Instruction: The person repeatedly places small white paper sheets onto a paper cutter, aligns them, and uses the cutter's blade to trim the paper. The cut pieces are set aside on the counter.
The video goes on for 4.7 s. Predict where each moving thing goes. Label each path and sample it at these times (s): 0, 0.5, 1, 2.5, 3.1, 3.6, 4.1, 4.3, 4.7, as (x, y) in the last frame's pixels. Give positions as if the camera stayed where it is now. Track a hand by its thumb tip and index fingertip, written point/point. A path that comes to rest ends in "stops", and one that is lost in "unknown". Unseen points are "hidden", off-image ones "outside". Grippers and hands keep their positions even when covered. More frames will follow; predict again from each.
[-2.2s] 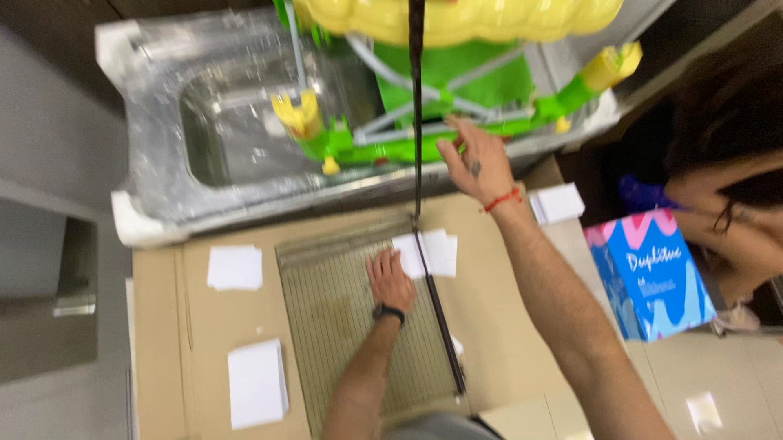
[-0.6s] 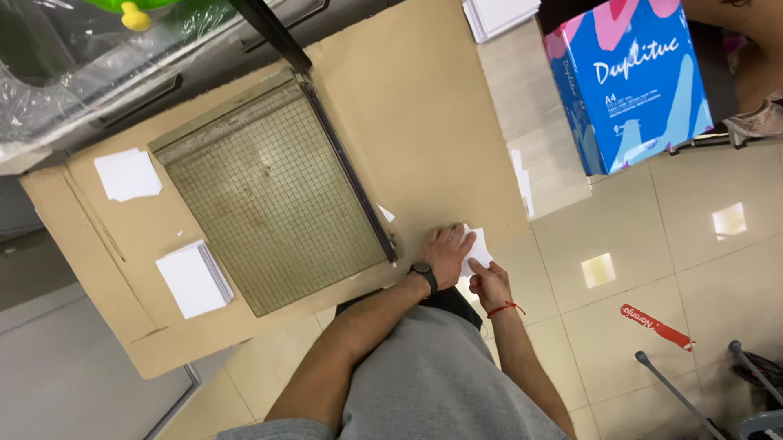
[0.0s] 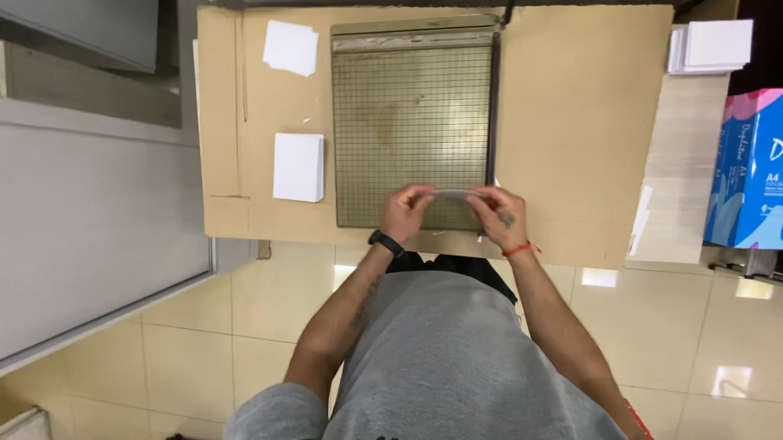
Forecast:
small bunch of white paper sheets: (451, 193) (404, 183) (405, 179) (471, 209) (597, 200) stops
left hand: (432, 199)/(434, 192) (382, 183)/(387, 178) (391, 179)/(394, 172) (452, 202)/(460, 196) (476, 234)/(474, 225) (467, 234)/(465, 224) (371, 218)/(373, 210) (315, 213)/(316, 207) (269, 207)/(260, 196)
right hand: (470, 201)/(474, 193) (420, 183)/(421, 174) (417, 182)/(416, 172) (487, 215)/(485, 212) (606, 207)/(612, 208) (601, 207)/(615, 211) (434, 193)/(453, 208) (323, 207)/(338, 208) (285, 204)/(283, 188)

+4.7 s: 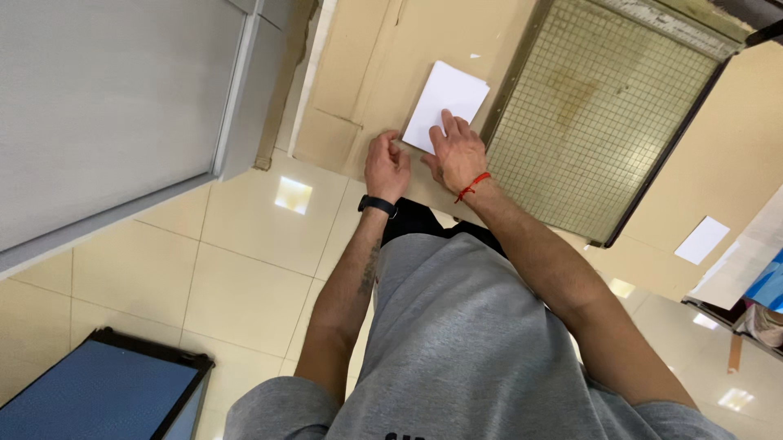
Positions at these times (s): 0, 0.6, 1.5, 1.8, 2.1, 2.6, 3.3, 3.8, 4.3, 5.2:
small bunch of white paper sheets: hidden hidden (446, 100) (446, 102) (446, 102) (445, 102) (445, 103) (445, 101) (446, 101) (482, 139)
left hand: (404, 154)/(397, 137) (407, 149)/(396, 134) (412, 141)/(408, 130) (413, 142)/(408, 128) (413, 142)/(409, 129) (420, 137)/(416, 133) (419, 137)/(416, 131) (418, 138)/(417, 132) (419, 137)/(417, 131) (446, 135)/(429, 94)
right hand: (426, 156)/(436, 139) (439, 147)/(436, 130) (422, 147)/(437, 119) (422, 146)/(436, 120) (419, 148)/(434, 122) (424, 145)/(436, 122) (431, 140)/(436, 122) (427, 131)/(437, 119) (425, 145)/(437, 120) (506, 162)/(507, 156)

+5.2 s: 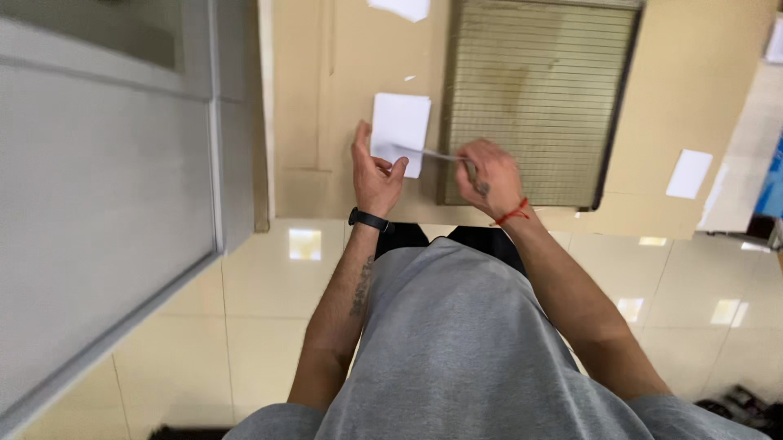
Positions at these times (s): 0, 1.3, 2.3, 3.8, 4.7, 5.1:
black paper cutter blade arm: hidden outside outside outside outside (767, 105)
small bunch of white paper sheets: (431, 153) (529, 168) (595, 138) (670, 31) (659, 35) (646, 40)
left hand: (399, 159)/(371, 129) (472, 169)/(486, 156) (571, 163)/(576, 155) (650, 52)/(656, 23) (645, 56)/(645, 24) (628, 66)/(630, 33)
right hand: (459, 166)/(458, 160) (566, 184)/(559, 173) (614, 146)/(615, 150) (739, 53)/(738, 57) outside outside

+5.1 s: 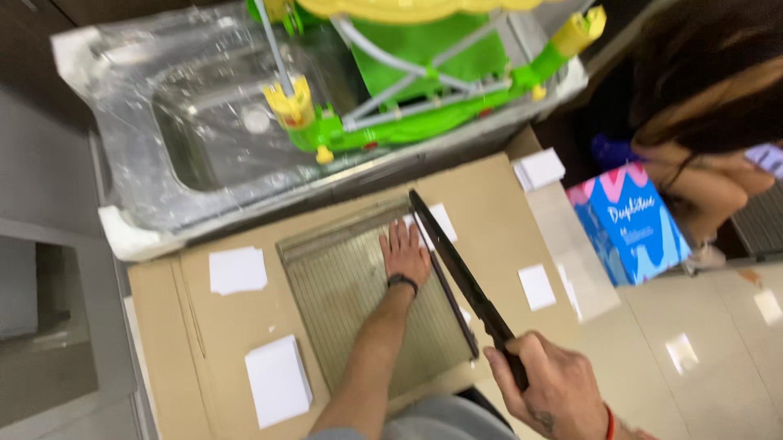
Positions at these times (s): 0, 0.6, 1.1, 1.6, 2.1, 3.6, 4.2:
black paper cutter blade arm: (471, 287) (457, 282) (460, 279) (456, 276) (473, 290) (459, 279) (505, 286)
right hand: (480, 354)/(499, 339) (497, 372)/(495, 344) (505, 374)/(502, 348) (497, 375)/(493, 348) (521, 383)/(519, 353) (495, 367)/(494, 340) (550, 366)/(553, 343)

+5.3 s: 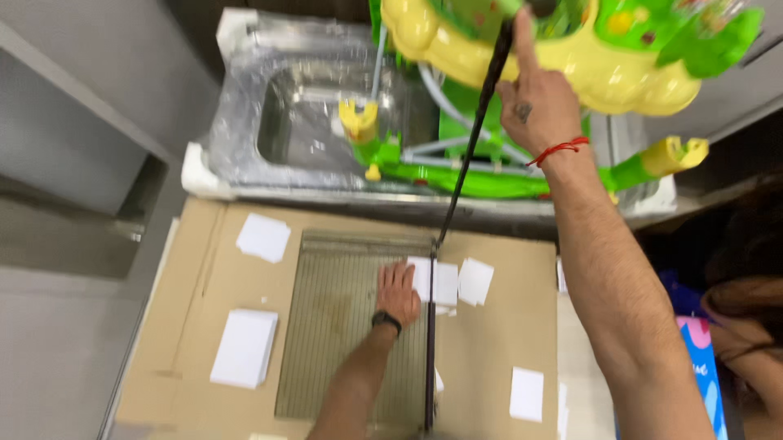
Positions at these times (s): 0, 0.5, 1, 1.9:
black paper cutter blade arm: (480, 116) (468, 178) stops
small bunch of white paper sheets: (432, 281) (442, 274) (439, 274) (460, 277)
left hand: (415, 293)/(413, 270) (417, 286)/(416, 261) (423, 285)/(419, 261) (437, 286)/(427, 262)
right hand: (508, 88)/(521, 34) (444, 312)/(443, 319) (442, 297)/(441, 304) (471, 316)/(472, 325)

